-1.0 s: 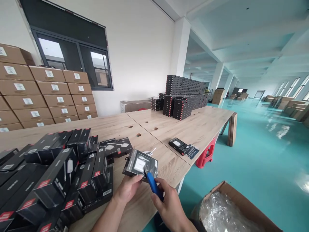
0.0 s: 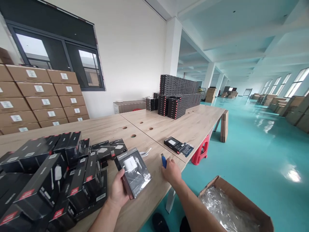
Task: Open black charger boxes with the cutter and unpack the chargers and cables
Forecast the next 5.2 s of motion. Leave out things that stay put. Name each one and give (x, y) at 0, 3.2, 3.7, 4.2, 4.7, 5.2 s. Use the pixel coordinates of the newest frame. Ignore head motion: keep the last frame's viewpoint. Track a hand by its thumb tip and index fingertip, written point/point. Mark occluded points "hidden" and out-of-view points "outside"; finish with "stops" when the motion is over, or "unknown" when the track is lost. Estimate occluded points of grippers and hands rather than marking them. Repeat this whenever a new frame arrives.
black charger box: hidden hidden (153, 204) outside outside outside
blue box cutter: (164, 161) (169, 169) stops

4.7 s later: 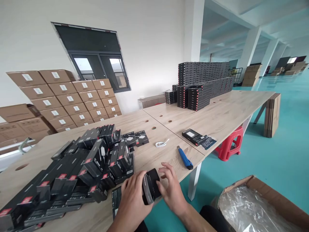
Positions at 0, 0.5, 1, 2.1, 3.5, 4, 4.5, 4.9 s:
black charger box: (134, 193) (119, 197) (116, 206) (109, 211) stops
clear tray with white charger: hidden (150, 176) (146, 189) (158, 167) (157, 178) (157, 178) (159, 173) (161, 171)
coiled white cable: hidden (140, 182) (146, 192) (160, 175) (173, 183) (150, 156) stops
left hand: (149, 194)/(148, 173) (138, 195)/(138, 170) (137, 206)/(142, 178) (155, 165)/(157, 165) (159, 181)/(159, 170) (158, 179)/(157, 167) (161, 172)/(158, 166) (160, 171)/(154, 164)
right hand: (159, 184)/(156, 174) (156, 169)/(158, 171) (150, 186)/(148, 186) (162, 181)/(161, 182) (163, 179)/(156, 169) (162, 148)/(162, 141) (169, 181)/(171, 181) (172, 174)/(171, 178)

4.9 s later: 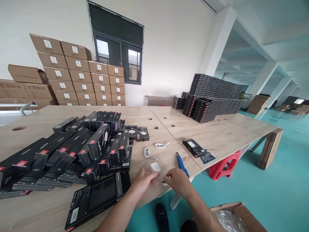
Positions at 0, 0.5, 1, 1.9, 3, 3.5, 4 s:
black charger box: (98, 198) (104, 192) (101, 204) (103, 196) (117, 194) (120, 198) (120, 203)
clear tray with white charger: (157, 171) (151, 179) (150, 184) (149, 180) (153, 191) (158, 197) (156, 203)
left hand: (157, 170)/(151, 162) (121, 195)/(126, 173) (108, 217)/(122, 182) (118, 204)/(131, 170) (121, 210)/(138, 173) (120, 220)/(141, 177) (119, 220)/(136, 178)
right hand: (168, 177)/(166, 181) (167, 187)/(159, 179) (157, 191)/(143, 169) (159, 191)/(156, 167) (162, 184)/(159, 178) (150, 216)/(143, 193) (151, 211)/(144, 197)

